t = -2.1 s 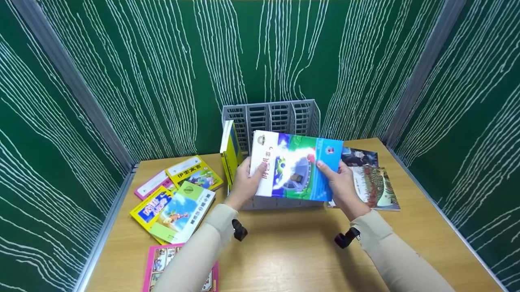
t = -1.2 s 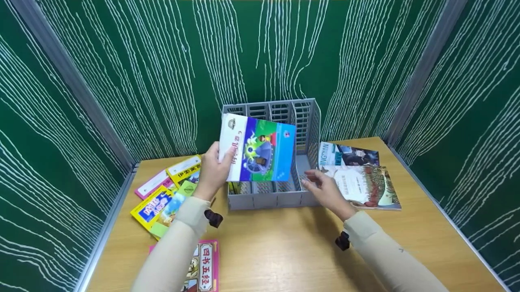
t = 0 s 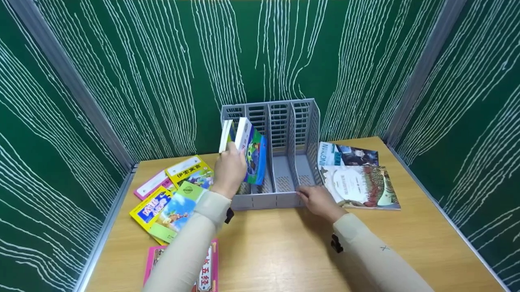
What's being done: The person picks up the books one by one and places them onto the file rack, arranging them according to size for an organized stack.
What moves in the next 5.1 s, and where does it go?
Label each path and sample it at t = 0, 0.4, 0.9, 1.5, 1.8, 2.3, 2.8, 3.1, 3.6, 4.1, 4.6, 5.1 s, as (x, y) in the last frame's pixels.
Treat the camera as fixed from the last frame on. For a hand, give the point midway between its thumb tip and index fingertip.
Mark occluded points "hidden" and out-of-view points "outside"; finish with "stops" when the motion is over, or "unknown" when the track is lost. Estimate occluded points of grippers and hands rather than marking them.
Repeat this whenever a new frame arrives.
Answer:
blue and green cartoon-cover book: (252, 152) (256, 156) (254, 153) (253, 138) (251, 135) (251, 137) (254, 151) (253, 156) stops
left hand: (251, 147) (257, 148) (260, 147) (264, 146) (262, 144) (260, 140) (262, 141) (257, 144) (255, 165) (264, 182) (264, 195) (263, 197)
right hand: (307, 192) (307, 192) (308, 193) (307, 193) (308, 193) (308, 194) (314, 182) (329, 171) (348, 181) (347, 195) (340, 195) (340, 199)

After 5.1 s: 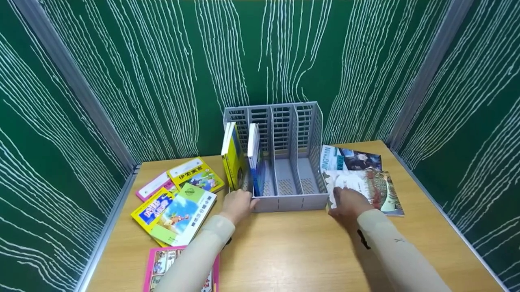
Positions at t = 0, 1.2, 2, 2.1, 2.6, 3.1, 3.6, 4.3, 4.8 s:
white book with ornate illustrated cover: (364, 191) (364, 193) (364, 193) (364, 193) (365, 192) (367, 194) (370, 188) (352, 168) (344, 159)
right hand: (342, 203) (346, 211) (344, 206) (343, 204) (346, 199) (347, 204) (356, 185) (362, 167) (367, 153)

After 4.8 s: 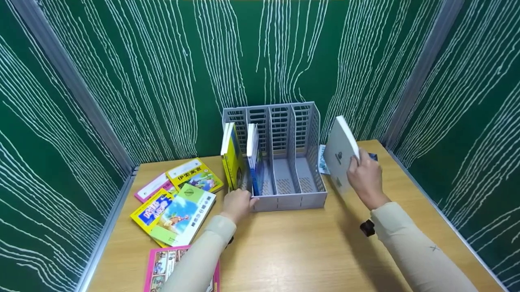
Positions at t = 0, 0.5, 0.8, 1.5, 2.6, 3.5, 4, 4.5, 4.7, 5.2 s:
white book with ornate illustrated cover: (342, 157) (350, 142) (353, 144) (338, 148) (298, 162) (287, 145) (258, 134) (257, 141) (257, 144) (265, 150)
left hand: (264, 199) (264, 199) (266, 194) (292, 179) (308, 170) (289, 162) (272, 153) (272, 159) (274, 162) (275, 162)
right hand: (364, 151) (379, 140) (385, 139) (377, 141) (338, 160) (342, 154) (323, 173) (312, 191) stops

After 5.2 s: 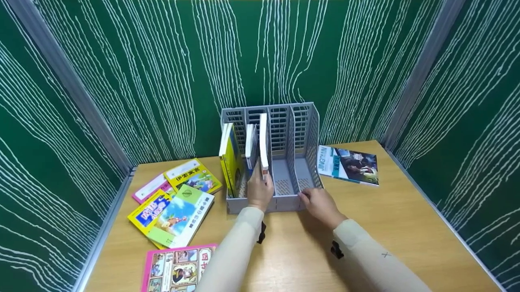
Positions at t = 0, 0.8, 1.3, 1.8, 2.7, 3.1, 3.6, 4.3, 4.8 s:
white book with ornate illustrated cover: (264, 151) (265, 159) (267, 160) (264, 160) (256, 158) stops
left hand: (274, 163) (274, 170) (279, 176) (276, 184) (267, 181) (265, 195) stops
right hand: (311, 194) (310, 195) (310, 194) (310, 194) (311, 192) (339, 171) (354, 176) (350, 177) (350, 180)

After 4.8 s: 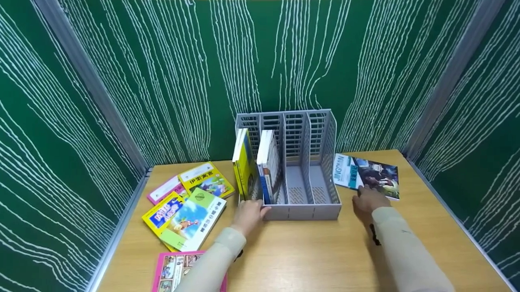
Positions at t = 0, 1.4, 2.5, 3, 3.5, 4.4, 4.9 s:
teal and white book with dark cover picture: (366, 175) hidden (375, 199) (376, 200) (378, 199) (390, 206) (363, 168)

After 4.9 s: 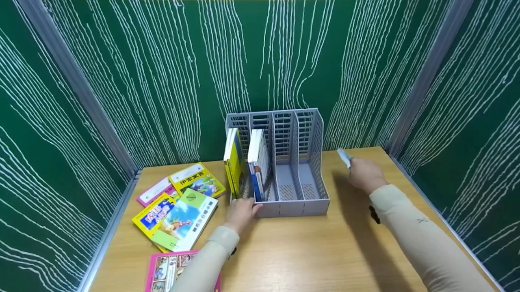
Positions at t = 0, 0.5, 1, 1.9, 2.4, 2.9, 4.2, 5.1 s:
teal and white book with dark cover picture: (349, 163) (352, 155) (352, 147) (351, 140) (336, 149) (318, 161) (286, 156) (266, 143)
left hand: (268, 205) (268, 205) (268, 205) (275, 196) (297, 186) (312, 183) (289, 170) (278, 160)
right hand: (363, 171) (364, 152) (371, 141) (377, 139) (369, 150) (348, 164) (319, 166) (311, 188)

